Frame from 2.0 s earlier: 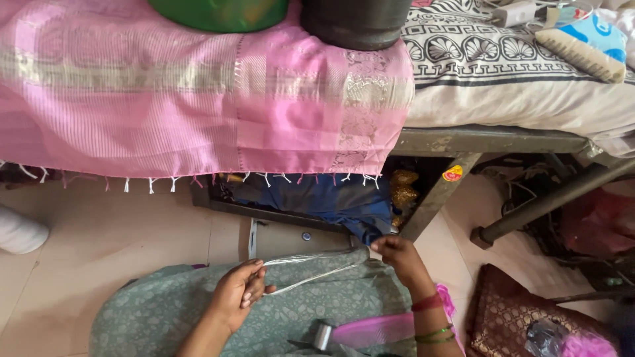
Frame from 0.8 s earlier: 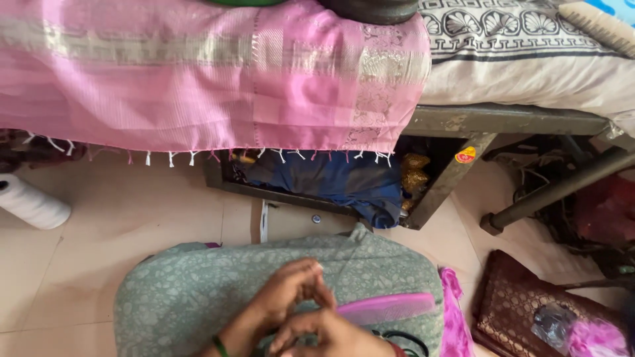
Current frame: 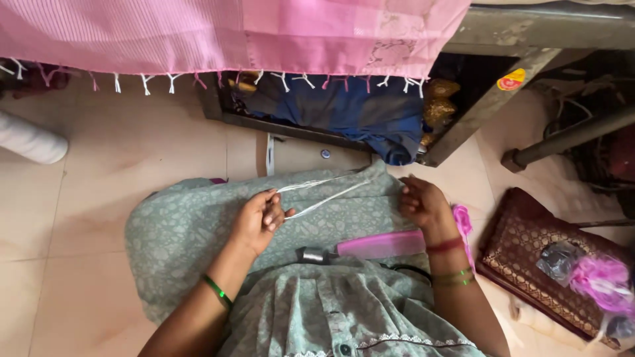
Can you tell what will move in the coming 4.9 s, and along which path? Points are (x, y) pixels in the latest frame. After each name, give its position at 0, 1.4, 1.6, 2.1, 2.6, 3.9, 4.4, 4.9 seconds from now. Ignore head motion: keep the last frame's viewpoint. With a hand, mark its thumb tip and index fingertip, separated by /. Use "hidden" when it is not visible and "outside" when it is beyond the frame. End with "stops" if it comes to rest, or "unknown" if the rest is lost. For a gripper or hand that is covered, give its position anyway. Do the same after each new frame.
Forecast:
silver thread bundle: (319, 194) (321, 207) (317, 208) (340, 227) (326, 210) (310, 217) (308, 207) (302, 208)
small silver thread spool: (314, 256) (383, 251) (355, 279) (344, 272) (335, 266) hidden hidden (359, 250)
left hand: (271, 191)/(271, 203) (275, 204)/(277, 217) (278, 201)/(280, 215) (313, 233)/(312, 247) (273, 204)/(279, 217) (268, 211)/(272, 225) (268, 197)/(270, 212) (261, 201)/(262, 215)
right hand: (412, 176)/(403, 179) (397, 198)/(386, 193) (364, 237)/(347, 227) (362, 229)/(354, 238) (399, 178)/(393, 183) (380, 177)/(359, 178) (369, 274)/(357, 276) unknown

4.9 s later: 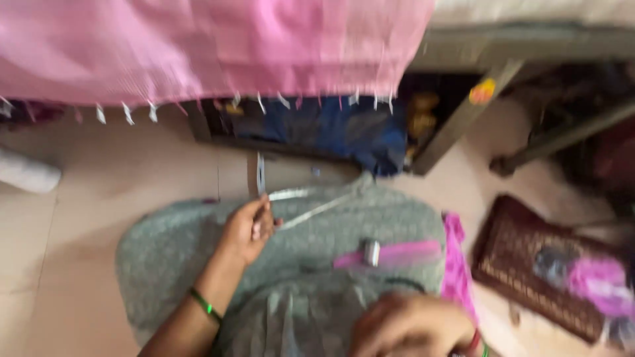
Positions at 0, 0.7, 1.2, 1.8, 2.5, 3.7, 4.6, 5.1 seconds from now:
silver thread bundle: (303, 205) (304, 188) (313, 185) (327, 202) (313, 200) (328, 209) (297, 208) (286, 230)
small silver thread spool: (371, 253) (371, 253) (371, 253) (371, 253) (386, 210) hidden hidden (423, 188)
left hand: (263, 198)/(264, 211) (258, 185)/(258, 198) (257, 185)/(258, 195) (304, 208)/(307, 220) (263, 197)/(265, 211) (312, 248)/(309, 247) (256, 213)/(261, 223) (248, 230)/(254, 241)

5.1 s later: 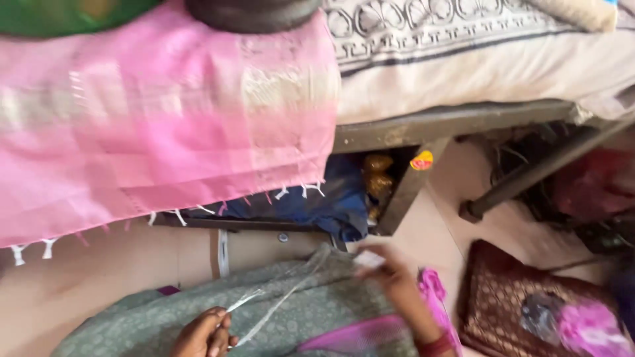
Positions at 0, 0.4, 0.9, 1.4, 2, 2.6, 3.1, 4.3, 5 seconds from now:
silver thread bundle: (260, 305) (257, 303) (255, 300) (283, 322) (305, 282) (309, 287) (293, 249) (274, 253) (277, 245)
small silver thread spool: (368, 261) (431, 220) (391, 237) stops
black-handled scissors: hidden hidden hidden hidden hidden hidden hidden (340, 291) (354, 257)
right hand: (369, 271)/(362, 251) (417, 223)/(425, 218) (453, 254)/(459, 239) (295, 286)/(295, 276) (286, 326)/(280, 321) (393, 288)/(372, 291) (386, 353)/(386, 343) (352, 349)/(351, 327) (350, 294)/(360, 274)

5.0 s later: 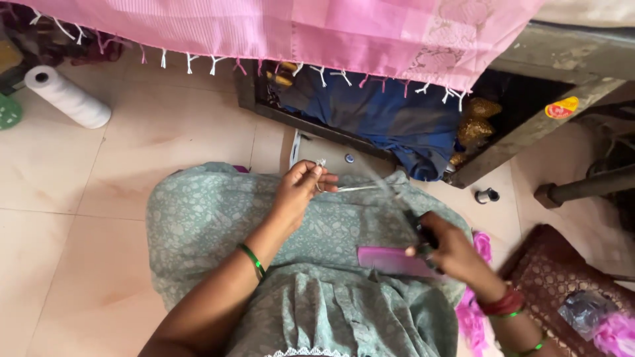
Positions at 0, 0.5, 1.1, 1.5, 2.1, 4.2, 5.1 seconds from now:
silver thread bundle: (343, 186) (336, 184) (343, 193) (343, 182) (385, 189) outside outside
black-handled scissors: (412, 218) (375, 215) (399, 219) (449, 222) (439, 213) (359, 262) (359, 262)
left hand: (318, 168)/(323, 173) (323, 176)/(327, 179) (330, 179)/(332, 185) (321, 163)/(326, 168) (345, 175)/(351, 182) outside (411, 236)/(418, 206)
right hand: (406, 251)/(419, 235) (381, 255)/(395, 238) (398, 255)/(412, 243) (446, 269)/(477, 250) (423, 252)/(441, 250) unknown

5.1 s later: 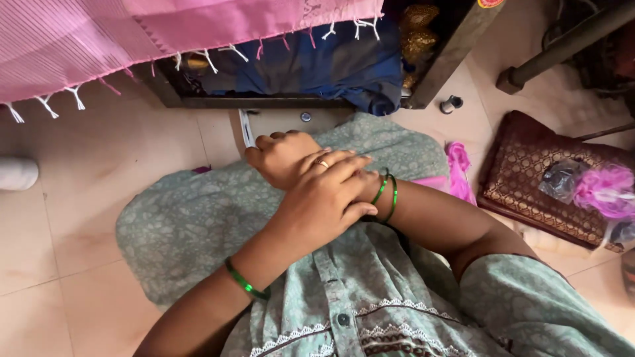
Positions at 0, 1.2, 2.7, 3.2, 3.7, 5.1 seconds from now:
pink thread bundle: hidden hidden (541, 188) (574, 240) hidden (554, 57)
left hand: (374, 209)/(373, 176) (127, 185)/(107, 193) (287, 221)/(298, 196) (396, 265)/(386, 280) (391, 187)/(390, 144) (421, 187)/(416, 199)
right hand: (262, 162)/(260, 158) (487, 182)/(486, 184) (556, 238)/(549, 215) outside unknown

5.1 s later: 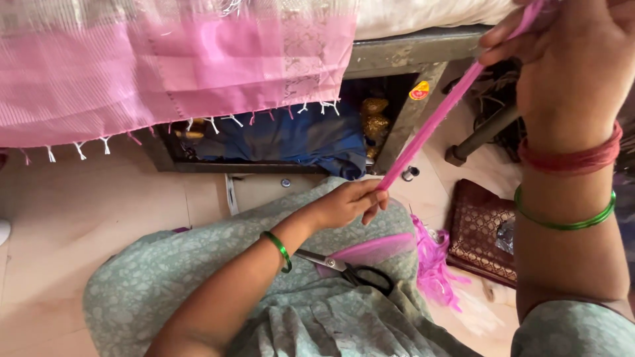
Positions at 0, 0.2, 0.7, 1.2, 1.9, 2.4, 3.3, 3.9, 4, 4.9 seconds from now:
pink thread bundle: (446, 104) (436, 111) (392, 161) (380, 161) (404, 177) (399, 191) (433, 148) (335, 212) (334, 209) (366, 212)
left hand: (384, 196)/(382, 207) (366, 198)/(371, 205) (370, 144)/(378, 136) (387, 142)/(379, 132) (382, 170)/(385, 154) (381, 171)/(384, 158) (324, 207)/(323, 204) (337, 187)/(342, 185) (342, 178)/(346, 176) (320, 237)/(321, 240)
right hand: outside/(535, 19) outside/(539, 17) (413, 119)/(414, 108) (408, 120)/(413, 118) (400, 147)/(398, 145) (396, 138)/(393, 137) (561, 61)/(534, 66) (372, 186)/(371, 180) (378, 214)/(374, 206) (415, 220)/(416, 211)

